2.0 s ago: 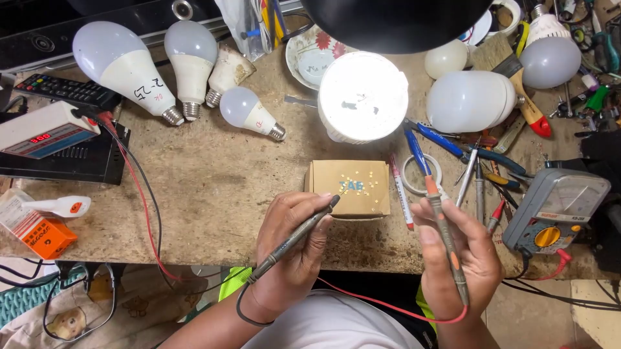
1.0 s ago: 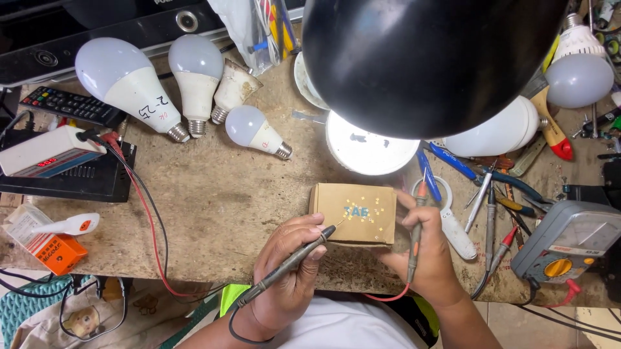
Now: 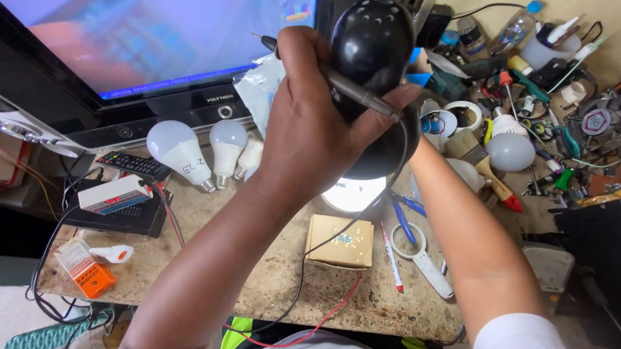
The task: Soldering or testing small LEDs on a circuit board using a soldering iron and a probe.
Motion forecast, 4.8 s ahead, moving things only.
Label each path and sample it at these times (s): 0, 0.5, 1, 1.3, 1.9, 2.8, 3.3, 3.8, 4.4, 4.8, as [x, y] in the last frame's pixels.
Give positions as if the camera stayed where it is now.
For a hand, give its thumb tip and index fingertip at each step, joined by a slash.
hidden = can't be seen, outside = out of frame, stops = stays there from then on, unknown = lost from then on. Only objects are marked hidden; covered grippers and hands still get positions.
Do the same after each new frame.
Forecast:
grey test probe with black tip and lead: [335, 80] [326, 143] [321, 141] [205, 275] [296, 292] [294, 260] [296, 260] [291, 257] [275, 260] [278, 260]
grey test probe with red tip and lead: [479, 200] [485, 200] [492, 199] [455, 279] [419, 293] [396, 282] [392, 281] [397, 282] [407, 286] [408, 294]
black desk lamp: [374, 82] [370, 135] [369, 144] [362, 160] stops
left hand: [409, 98]/[325, 64] [390, 163]/[314, 125] [391, 147]/[312, 116] [193, 298]/[215, 252] [311, 289]/[321, 258] [313, 255]/[312, 246] [315, 253]/[315, 246] [308, 252]/[311, 245] [293, 256]/[296, 249] [294, 259]/[300, 258]
right hand: [391, 80]/[402, 69] [407, 93]/[417, 87] [445, 200]/[474, 172] [454, 274]/[436, 245] [391, 276]/[391, 266] [370, 266]/[371, 259] [367, 265]/[369, 259] [374, 266]/[377, 260] [385, 269]/[387, 259] [374, 278]/[382, 273]

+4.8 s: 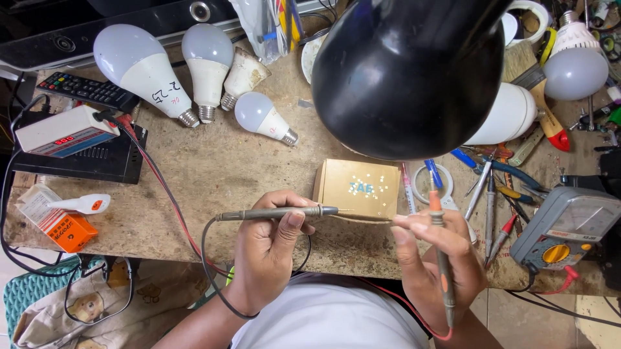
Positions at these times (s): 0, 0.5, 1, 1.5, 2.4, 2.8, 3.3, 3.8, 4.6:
grey test probe with black tip and lead: [278, 212] [251, 212] [289, 201] [296, 200] [296, 200] [294, 200] stops
grey test probe with red tip and lead: [442, 257] [576, 253] [442, 237] [424, 227] [423, 227] [417, 226] [414, 224] stops
left hand: [298, 213]/[304, 209] [268, 211]/[277, 206] [315, 199]/[316, 191] [319, 197]/[320, 189] [318, 197]/[321, 189] [316, 197]/[318, 189] [311, 195]/[312, 186] stops
right hand: [397, 234]/[411, 231] [567, 223]/[566, 216] [413, 220]/[413, 205] [394, 209]/[388, 205] [393, 209]/[386, 205] [386, 207]/[383, 205] [384, 206]/[383, 200] stops

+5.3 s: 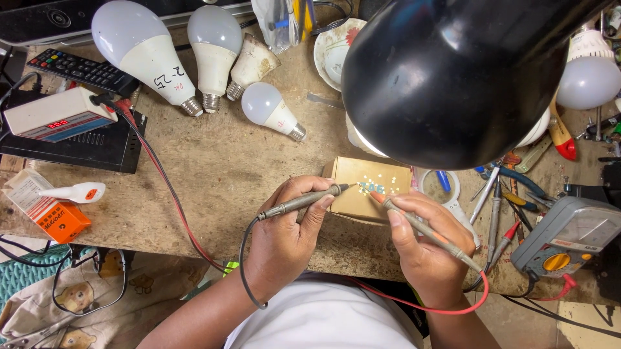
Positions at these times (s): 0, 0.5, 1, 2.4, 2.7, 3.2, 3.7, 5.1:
grey test probe with black tip and lead: [303, 202] [304, 201] [312, 198] [300, 200] [295, 198] [292, 199] [293, 202] [323, 202]
grey test probe with red tip and lead: [426, 231] [426, 230] [430, 222] [426, 231] [425, 231] [418, 229] [438, 232] [442, 231]
left hand: [326, 198]/[328, 186] [326, 198]/[328, 188] [326, 198]/[326, 193] [321, 198]/[325, 187] [318, 197]/[320, 187] [315, 198]/[317, 187] [316, 201]/[318, 190] [347, 197]/[345, 190]
right hand: [395, 211]/[394, 204] [395, 213]/[394, 204] [403, 203]/[406, 190] [396, 212]/[396, 203] [394, 211]/[393, 204] [387, 210]/[389, 202] [409, 210]/[408, 201] [412, 207]/[405, 204]

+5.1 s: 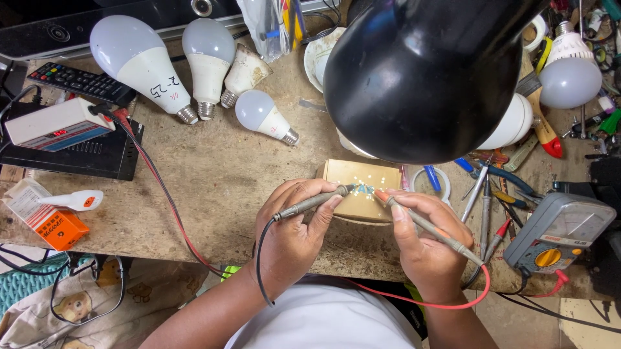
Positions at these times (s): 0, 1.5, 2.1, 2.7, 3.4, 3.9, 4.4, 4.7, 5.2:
grey test probe with black tip and lead: [313, 202] [314, 200] [314, 200] [295, 201] [285, 205] stops
grey test probe with red tip and lead: [429, 227] [432, 226] [430, 226] [431, 228] [416, 223] [417, 219] stops
left hand: [336, 196]/[334, 189] [336, 197]/[330, 193] [336, 197]/[333, 188] [320, 199]/[320, 189] [308, 202]/[308, 191] [306, 201]/[308, 191] stops
right hand: [399, 204]/[393, 202] [400, 204]/[396, 199] [400, 205]/[394, 201] [400, 207]/[394, 204] [382, 204]/[383, 201] [383, 199]/[386, 193] [381, 198]/[382, 193] [384, 196]/[386, 191] [385, 194]/[386, 191]

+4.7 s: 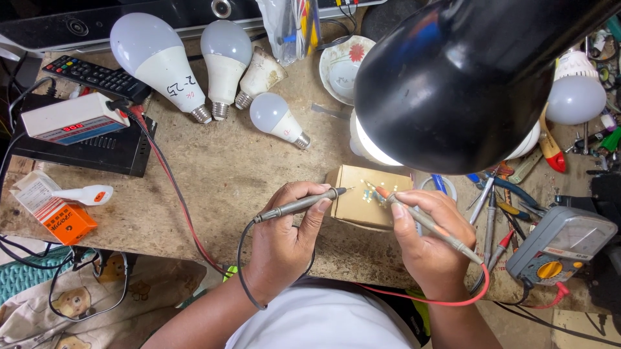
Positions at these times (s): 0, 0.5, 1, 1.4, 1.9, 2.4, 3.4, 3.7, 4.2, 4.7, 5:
grey test probe with black tip and lead: [300, 205] [300, 205] [299, 204] [298, 199] [298, 144] [308, 129] [311, 133] [313, 133] [317, 131] stops
grey test probe with red tip and lead: [430, 225] [430, 224] [429, 224] [434, 226] [503, 161] [496, 166] [496, 169] stops
left hand: [323, 202]/[324, 192] [322, 202]/[323, 192] [320, 202]/[322, 190] [320, 197]/[320, 185] [326, 136]/[328, 131] [336, 123]/[336, 118] [337, 128]/[338, 122] stops
right hand: [397, 204]/[399, 199] [399, 202]/[399, 199] [396, 202]/[398, 199] [401, 203]/[401, 202] [444, 145]/[448, 137] [426, 138]/[429, 131] [430, 143]/[432, 137] [430, 143]/[431, 137] [420, 149]/[419, 142] [421, 150]/[420, 143] [423, 152]/[423, 146]

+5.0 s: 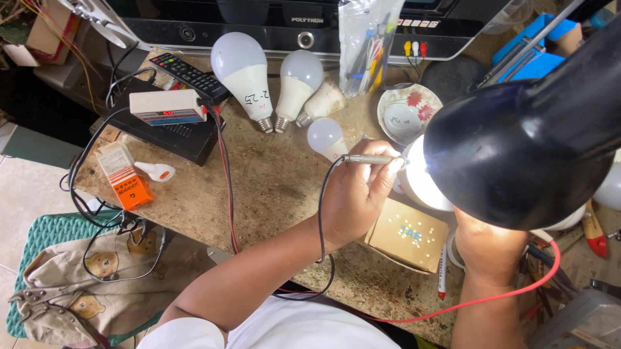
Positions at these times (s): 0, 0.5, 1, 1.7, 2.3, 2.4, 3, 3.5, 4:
grey test probe with black tip and lead: [374, 159] [345, 184] [346, 216] [368, 232] [373, 233] stops
grey test probe with red tip and lead: [541, 236] [526, 276] [482, 286] stops
left hand: [395, 161]/[395, 153] [370, 189]/[371, 179] [369, 218]/[371, 213] [391, 235]/[393, 226] [395, 235]/[395, 227] stops
right hand: [466, 201]/[466, 195] [487, 238]/[486, 235] [453, 261]/[450, 254] stops

